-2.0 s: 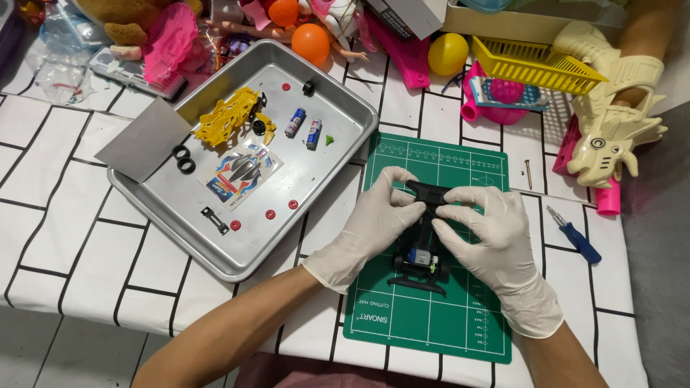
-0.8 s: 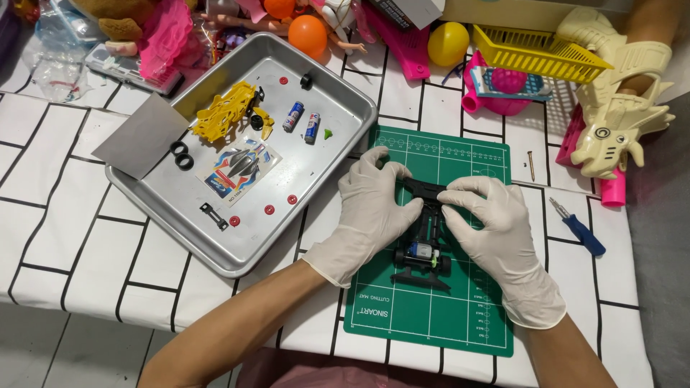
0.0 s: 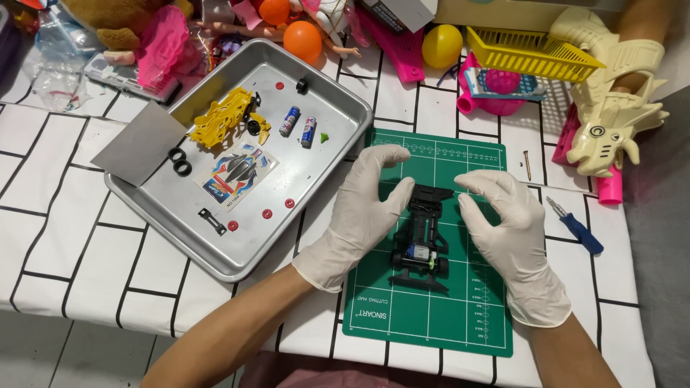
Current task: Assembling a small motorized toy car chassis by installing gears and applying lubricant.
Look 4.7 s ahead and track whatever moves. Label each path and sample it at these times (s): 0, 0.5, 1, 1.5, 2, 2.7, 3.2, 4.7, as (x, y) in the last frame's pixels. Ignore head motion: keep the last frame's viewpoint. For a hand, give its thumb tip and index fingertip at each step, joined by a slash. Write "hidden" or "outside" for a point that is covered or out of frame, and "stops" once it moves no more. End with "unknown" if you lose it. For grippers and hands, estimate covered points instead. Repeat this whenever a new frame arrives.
yellow toy car body shell: (222, 120) (222, 120) (222, 120) (222, 120) (222, 120) (229, 112) (214, 147) (222, 159)
small black gear cover: hidden hidden hidden hidden hidden hidden (253, 108) (465, 207)
left hand: (409, 182)/(408, 154) (423, 202)/(433, 188) (376, 166)/(381, 147) (188, 136)/(190, 127) (240, 182)/(221, 146) (205, 113)/(201, 130) (224, 156)/(189, 163) (449, 223)/(450, 207)
right hand: (465, 194)/(456, 179) (473, 195)/(474, 169) (475, 192)/(477, 174) (477, 192)/(479, 174) (477, 191)/(478, 174) (479, 192)/(477, 178) (473, 195)/(472, 181) (444, 220)/(454, 195)

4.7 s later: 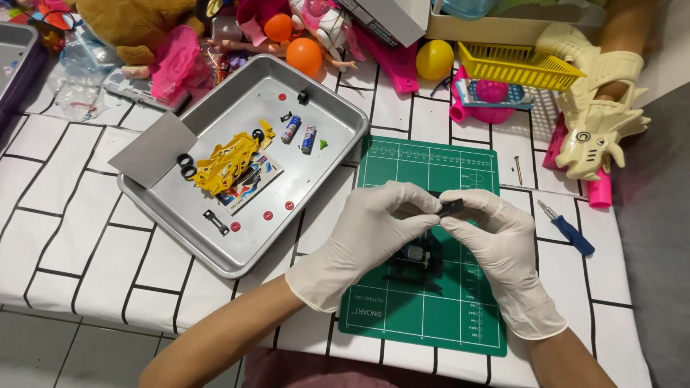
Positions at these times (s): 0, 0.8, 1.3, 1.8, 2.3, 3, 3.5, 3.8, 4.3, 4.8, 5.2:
small black gear cover: (451, 206) (419, 195) (417, 204) stops
left hand: (436, 221)/(436, 205) (408, 196)/(415, 175) (406, 209)/(416, 192) (404, 209)/(411, 196) (404, 208)/(408, 198) (403, 211)/(409, 202) (403, 210)/(409, 201) (404, 209)/(410, 200) (407, 206)/(413, 199) (407, 208)/(410, 204) (405, 209)/(408, 206)
right hand: (432, 219)/(442, 195) (434, 205)/(435, 189) (429, 207)/(423, 204) (424, 209)/(420, 206) (431, 209)/(424, 205) (430, 211)/(424, 203) (431, 212)/(425, 205) stops

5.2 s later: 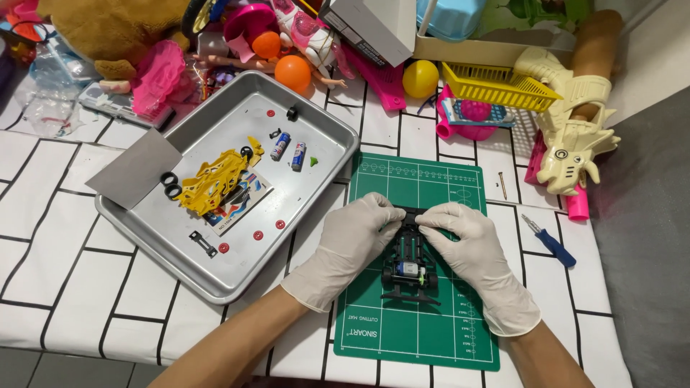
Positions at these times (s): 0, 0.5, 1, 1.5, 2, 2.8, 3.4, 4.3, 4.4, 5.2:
black toy car chassis: (410, 254) (410, 255) (409, 256) (415, 258) (414, 260) (412, 245) (406, 228) stops
left hand: (398, 224)/(400, 220) (396, 221)/(399, 223) (403, 224)/(388, 188) (413, 233)/(410, 208) (411, 233)/(409, 211) (409, 224)/(404, 212) (399, 215)/(395, 203) (387, 228)/(393, 203) (386, 227)/(394, 206) (377, 260)/(379, 244)
right hand: (421, 227)/(416, 224) (421, 227)/(416, 223) (428, 222)/(433, 193) (424, 236)/(428, 206) (424, 237)/(429, 209) (427, 230)/(434, 195) (421, 235)/(432, 190) (425, 230)/(419, 220) (425, 229)/(420, 219) (429, 266)/(422, 245)

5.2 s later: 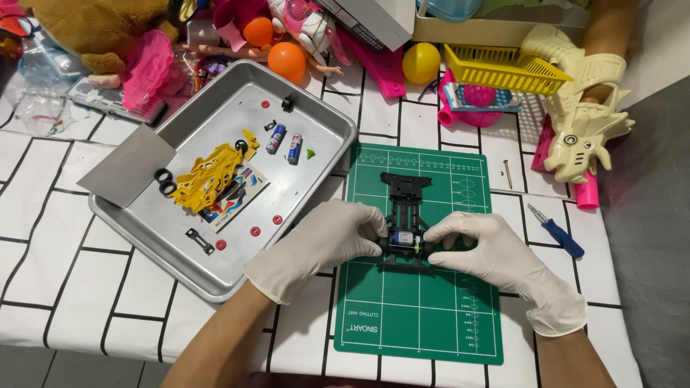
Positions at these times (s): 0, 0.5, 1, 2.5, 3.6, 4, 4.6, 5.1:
yellow toy car body shell: (208, 178) (208, 178) (215, 169) (208, 132) stops
blue and white AA battery: (294, 149) (294, 149) (294, 149) (293, 147) (353, 170) (412, 213) (421, 228) (470, 189)
left hand: (376, 256)/(378, 238) (375, 245)/(379, 233) (225, 197)/(207, 144) (275, 167)/(299, 129) (347, 199)/(365, 133) (408, 240)/(421, 181) (424, 253)/(424, 202) (382, 220)/(380, 197)
right hand: (430, 260)/(422, 238) (436, 255)/(428, 236) (442, 227)/(439, 209) (442, 228)/(438, 214) (449, 220)/(442, 204) (437, 235)/(431, 215) (427, 250)/(418, 226) (473, 203)/(475, 180)

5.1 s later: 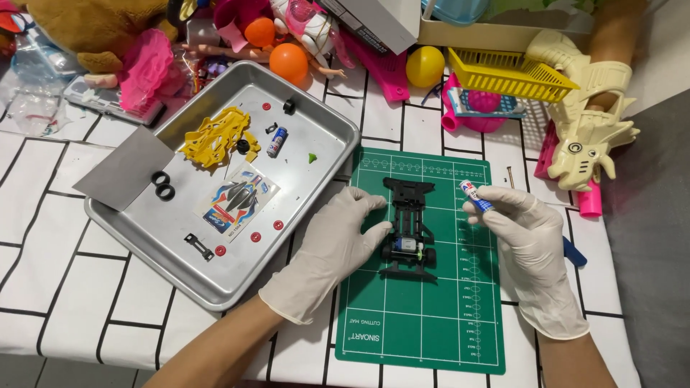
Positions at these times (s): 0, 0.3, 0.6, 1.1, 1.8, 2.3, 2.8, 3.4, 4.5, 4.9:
blue and white AA battery: (475, 197) (453, 203) (434, 221) (448, 219) (445, 222) (444, 218) (422, 259) (296, 192) (287, 197) (287, 197)
left hand: (386, 226)/(383, 204) (389, 229)/(385, 212) (409, 236)/(413, 188) (339, 196)/(344, 176) (217, 171)/(217, 174) (211, 166)/(223, 161) (416, 261)/(424, 244) (291, 190)/(291, 183) (209, 175)/(220, 178) (206, 179)/(197, 184)
right hand: (479, 211)/(481, 188) (461, 217)/(456, 197) (453, 232)/(444, 218) (459, 227)/(455, 210) (452, 231)/(454, 218) (450, 230)/(454, 216) (427, 269)/(426, 249) (444, 242)/(438, 222) (454, 233)/(450, 218) (455, 236)/(449, 219)

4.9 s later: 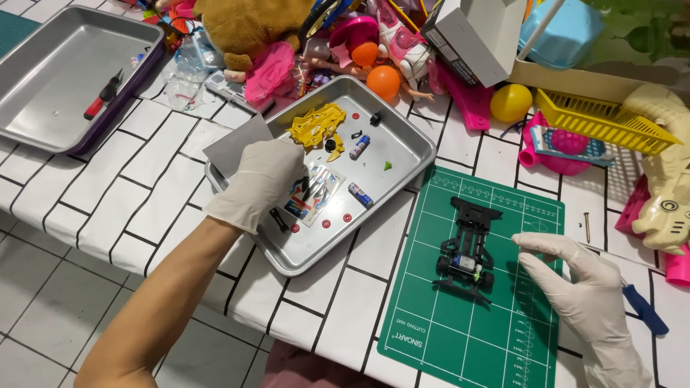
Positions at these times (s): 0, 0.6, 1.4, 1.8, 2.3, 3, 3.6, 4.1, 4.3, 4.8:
thin metal axle: hidden hidden (508, 268) (536, 255) (519, 251) (476, 260) (473, 262) (470, 272) hidden hidden
small black wheel: (330, 144) (330, 144) (330, 144) (331, 143) (431, 196) (469, 254) (468, 256) (465, 269) (468, 274) (464, 265)
left hand: (296, 165)/(288, 169) (279, 160)/(278, 156) (496, 276)/(500, 257) (330, 151)/(337, 138) (427, 208)/(424, 190) (467, 259)/(481, 239) (469, 265)/(481, 240) (457, 280)/(478, 258) (468, 269)/(482, 271) (458, 279)/(468, 252)
right hand: (521, 260)/(518, 243) (522, 263)/(519, 247) (519, 274)/(513, 264) (549, 259)/(536, 244) (522, 267)/(507, 256) (485, 268)/(471, 263) (482, 267)/(467, 265) (482, 284)/(467, 285) (483, 286)/(467, 290) (477, 279)/(474, 270)

